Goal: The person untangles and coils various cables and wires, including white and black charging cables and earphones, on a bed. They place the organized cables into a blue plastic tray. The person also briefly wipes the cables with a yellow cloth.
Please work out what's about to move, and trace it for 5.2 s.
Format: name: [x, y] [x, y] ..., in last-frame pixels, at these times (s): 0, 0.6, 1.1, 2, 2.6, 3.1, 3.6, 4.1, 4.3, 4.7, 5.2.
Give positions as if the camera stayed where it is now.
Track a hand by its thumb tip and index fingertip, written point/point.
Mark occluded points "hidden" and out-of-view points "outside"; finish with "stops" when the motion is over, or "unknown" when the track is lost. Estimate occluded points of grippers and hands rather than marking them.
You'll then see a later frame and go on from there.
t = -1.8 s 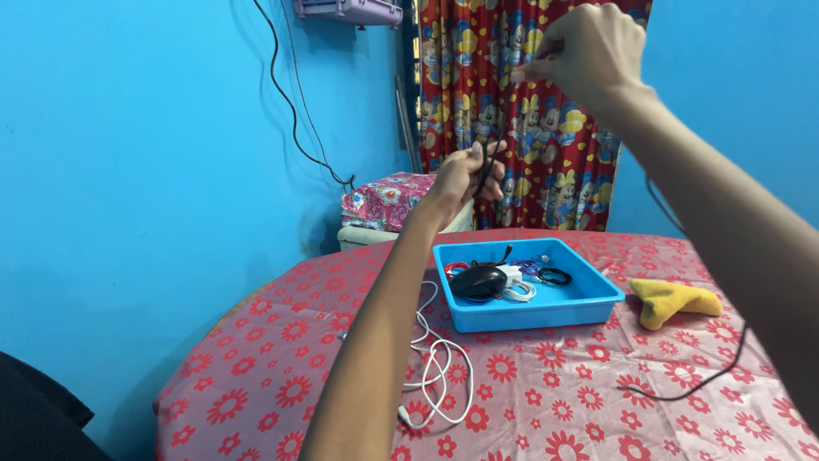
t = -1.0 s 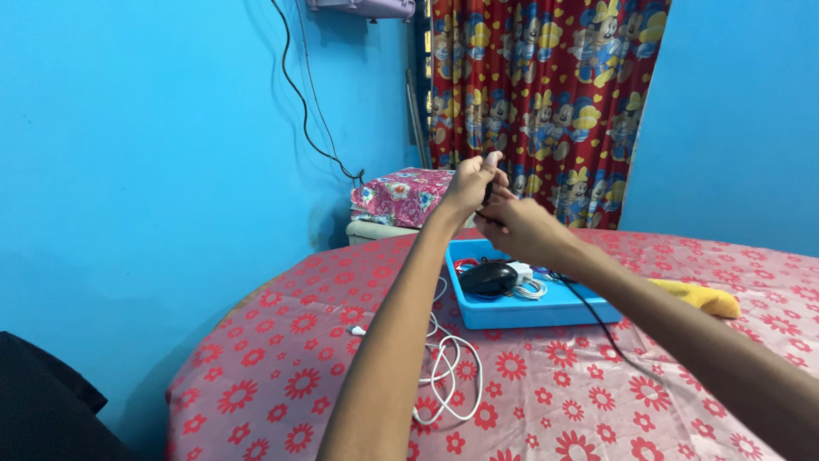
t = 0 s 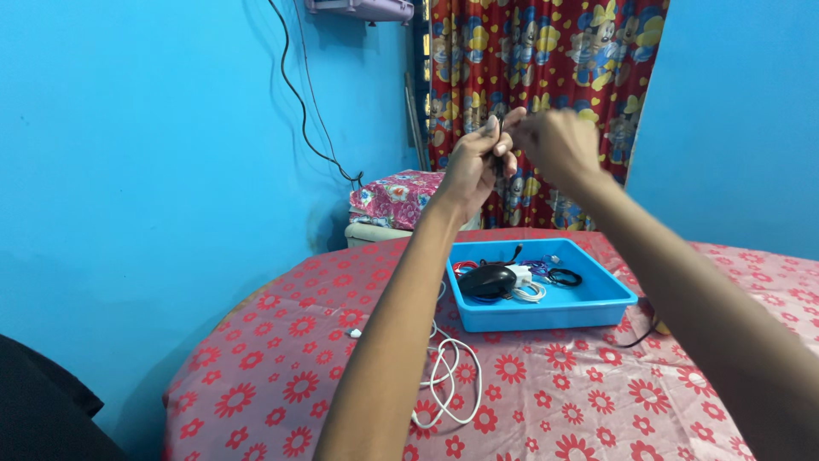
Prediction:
black cable: [499, 151] [483, 188] [522, 162] [499, 214] [514, 233] [519, 237] [513, 249] stops
left hand: [495, 116]/[525, 114] [488, 157]/[503, 171] [519, 129]/[543, 152] [507, 164]/[506, 194] [507, 204]/[505, 226] [501, 207]/[514, 230] [497, 220]/[501, 240] [501, 219]/[505, 238] [498, 217]/[501, 233] [497, 224]/[494, 240] [497, 221]/[501, 233]
right hand: [520, 134]/[522, 136] [508, 213]/[521, 218] [534, 110]/[536, 102] [507, 233]/[522, 239] [524, 209]/[534, 205] [522, 201]/[530, 203] [524, 226]/[518, 216] [540, 211]/[521, 216] [520, 237]/[529, 220] [512, 246]/[514, 232] [513, 245]/[515, 222]

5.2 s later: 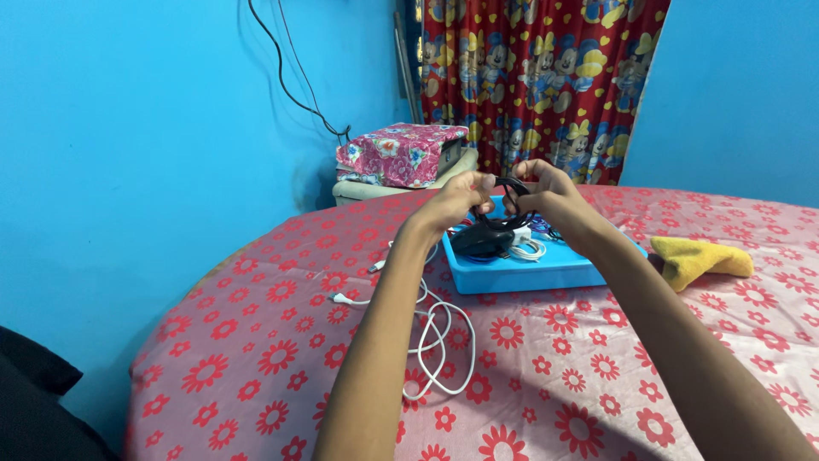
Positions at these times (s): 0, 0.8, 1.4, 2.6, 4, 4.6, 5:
black cable: [508, 202] [498, 194] [509, 186] [506, 176] [527, 189] [516, 197] [514, 198]
left hand: [495, 176]/[499, 190] [481, 171]/[488, 193] [486, 163]/[499, 185] [480, 157]/[491, 179] [504, 170]/[513, 192] [500, 173]/[504, 194] [497, 174]/[501, 193]
right hand: [513, 204]/[516, 177] [519, 171]/[518, 199] [540, 187]/[537, 177] [517, 174]/[505, 168] [544, 158]/[543, 171] [527, 178]/[520, 194] [530, 179]/[520, 200]

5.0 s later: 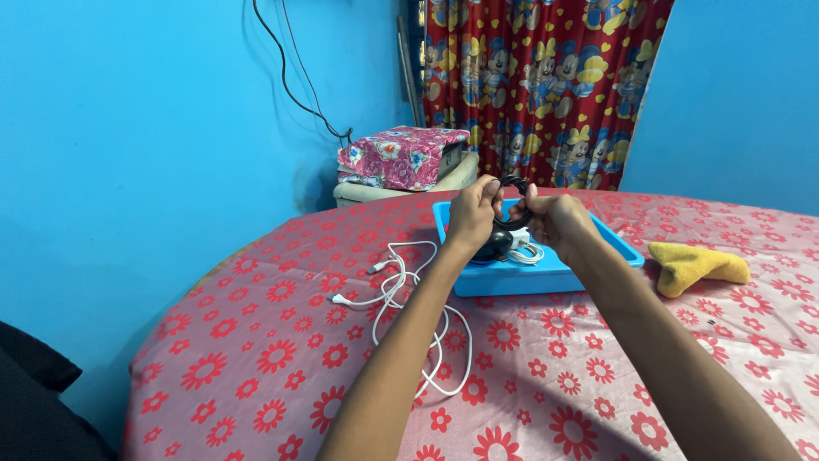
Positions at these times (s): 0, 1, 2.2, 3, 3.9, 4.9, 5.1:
black cable: [513, 202] [575, 241] [561, 255] stops
white charging cable: [389, 291] [389, 291] [390, 297] [313, 311] [298, 308] stops
white charging cable: [445, 348] [445, 348] [445, 348] [434, 334] [465, 233] [392, 315] [383, 315]
left hand: [497, 179]/[500, 198] [484, 200]/[487, 211] [418, 265]/[397, 266] [291, 218]/[287, 219] [280, 243]/[278, 215] [399, 298]/[387, 294] [396, 288]/[381, 286]
right hand: [528, 184]/[519, 205] [584, 235]/[593, 228] [452, 250]/[452, 244] [409, 245]/[413, 241] [494, 147]/[492, 154] [414, 372]/[388, 274] [400, 374]/[386, 281]

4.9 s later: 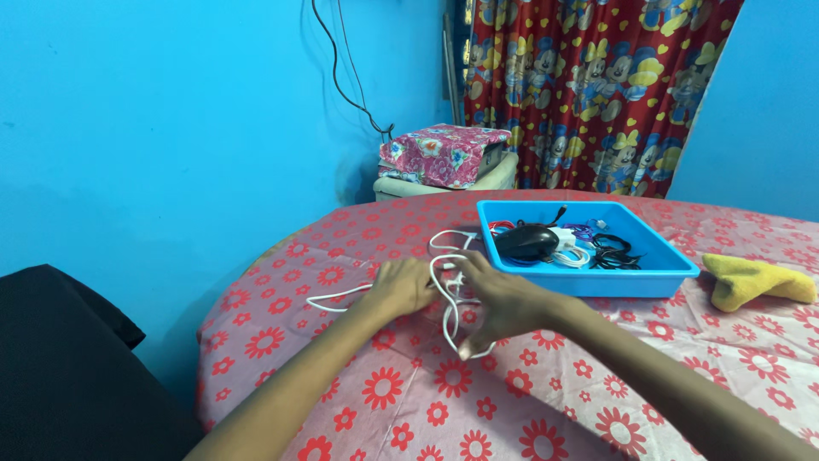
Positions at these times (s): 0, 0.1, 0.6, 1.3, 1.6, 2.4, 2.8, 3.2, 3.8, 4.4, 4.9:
white charging cable: [352, 295] [349, 293] [362, 264] [331, 198] [356, 121] [469, 63] [503, 52] [584, 99] [594, 206] [529, 175] [555, 84]
white charging cable: [452, 301] [441, 301] [449, 218] [445, 257] [493, 250] stops
left hand: [444, 289]/[431, 284] [441, 278]/[426, 276] [358, 260]/[349, 262] [326, 199]/[318, 201] [360, 138]/[362, 125] [418, 78]/[405, 82] [373, 63]/[363, 88] [414, 101]/[386, 138] [549, 72]/[576, 87] [516, 86]/[515, 97] [548, 84]/[574, 96]
right hand: [463, 361]/[439, 262] [447, 362]/[437, 269] [480, 213]/[476, 201] [471, 265]/[456, 248] [471, 218]/[465, 209] [528, 80]/[518, 89] [653, 35]/[651, 47] [762, 69]/[798, 64] [557, 135]/[548, 104] [524, 198]/[523, 191] [575, 36]/[606, 19]

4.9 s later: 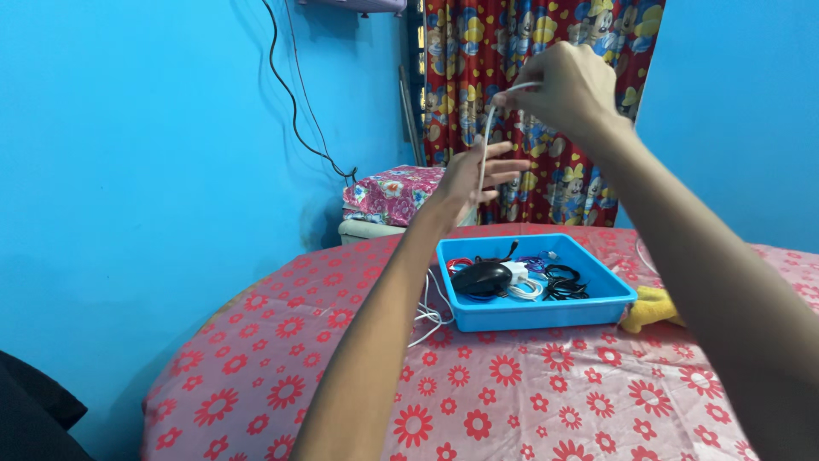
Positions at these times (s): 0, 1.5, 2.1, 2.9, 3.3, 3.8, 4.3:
white charging cable: [486, 141] [486, 187] [471, 182] [503, 186] [506, 168] [478, 187] [508, 246]
left hand: [481, 140]/[507, 148] [482, 156]/[513, 160] [460, 146]/[489, 148] [506, 161]/[519, 179] [501, 131]/[518, 151] [503, 173]/[506, 195] [509, 210]/[503, 231]
right hand: [497, 101]/[522, 86] [505, 148]/[510, 144] [468, 231]/[457, 235] [533, 154]/[549, 133] [521, 174]/[518, 175] [502, 239]/[508, 231] [517, 213]/[524, 208]

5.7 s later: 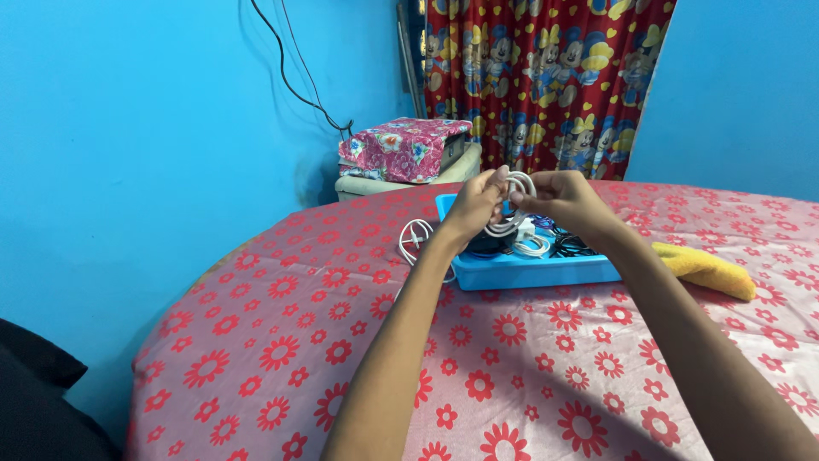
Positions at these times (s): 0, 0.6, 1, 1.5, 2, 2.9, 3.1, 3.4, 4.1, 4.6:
white charging cable: [511, 204] [499, 199] [500, 213] [527, 206] [512, 199] [514, 178] [510, 175] [522, 179] [515, 196] [514, 230]
left hand: [502, 166]/[506, 193] [490, 169]/[495, 183] [498, 169]/[502, 193] [523, 195]/[514, 186] [503, 177]/[504, 178] [503, 163]/[500, 145] [499, 156]/[495, 145] [523, 176]/[504, 159] [506, 183]/[500, 172] [511, 219]/[486, 214]
right hand: [516, 198]/[511, 193] [511, 201]/[517, 184] [506, 197]/[500, 183] [549, 153]/[542, 163] [520, 159]/[521, 160] [540, 143]/[516, 138] [525, 162]/[507, 139] [543, 142]/[519, 151] [540, 151]/[521, 178] [528, 205]/[530, 203]

